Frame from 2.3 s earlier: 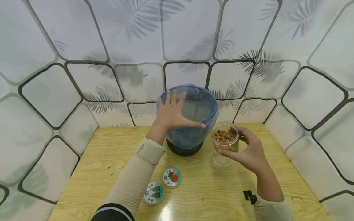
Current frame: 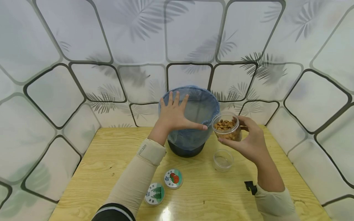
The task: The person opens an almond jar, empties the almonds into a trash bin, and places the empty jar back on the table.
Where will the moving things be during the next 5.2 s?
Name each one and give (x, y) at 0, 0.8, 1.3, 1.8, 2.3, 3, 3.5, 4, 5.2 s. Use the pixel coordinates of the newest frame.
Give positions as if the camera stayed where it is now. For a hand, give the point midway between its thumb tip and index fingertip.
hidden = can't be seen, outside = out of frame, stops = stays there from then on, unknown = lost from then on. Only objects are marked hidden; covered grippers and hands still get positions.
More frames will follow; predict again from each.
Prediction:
clear plastic almond jar: (227, 128) (226, 125) (226, 122) (227, 119) (226, 116) (227, 112) (227, 109) (227, 106) (225, 103)
right hand: (227, 128) (225, 126) (226, 122) (226, 120) (225, 116) (224, 112) (225, 109) (226, 106) (227, 102)

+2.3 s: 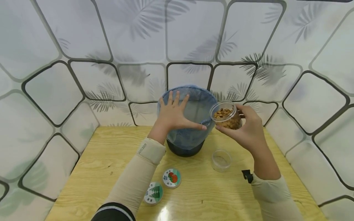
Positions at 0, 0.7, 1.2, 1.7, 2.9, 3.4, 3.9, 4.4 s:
clear plastic almond jar: (226, 116) (226, 112) (226, 109) (227, 106) (225, 103) (224, 102) (224, 102) hidden
right hand: (224, 117) (224, 112) (225, 109) (226, 106) (227, 102) stops

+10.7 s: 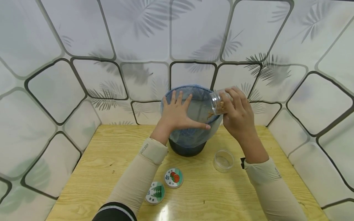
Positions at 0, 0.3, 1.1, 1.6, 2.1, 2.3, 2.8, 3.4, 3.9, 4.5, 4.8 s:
clear plastic almond jar: (223, 101) (223, 101) (223, 101) (222, 101) (224, 99) (226, 99) (226, 99) (227, 99) (226, 99) (229, 99) (232, 101)
right hand: (226, 99) (227, 99) (226, 98) (223, 97) (226, 97) (227, 96) (227, 97) (228, 97) (229, 96) (233, 98) (236, 99)

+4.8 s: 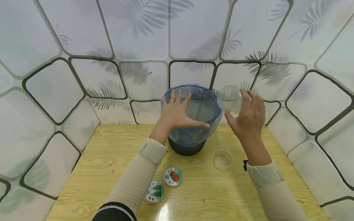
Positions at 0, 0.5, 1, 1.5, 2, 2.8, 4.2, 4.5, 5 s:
clear plastic almond jar: (231, 99) (237, 105) (240, 114) (237, 120) (231, 130) (225, 142) (215, 153) (212, 155) (209, 159)
right hand: (235, 98) (239, 105) (240, 111) (237, 119) (230, 129) (224, 141) (213, 153) (211, 156) (208, 158)

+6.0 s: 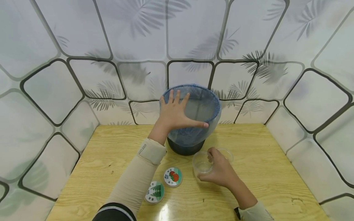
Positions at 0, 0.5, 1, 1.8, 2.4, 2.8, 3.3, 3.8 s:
right hand: (201, 165) (200, 169) (199, 171) (199, 172) (199, 172) (199, 170) (198, 167) (201, 157)

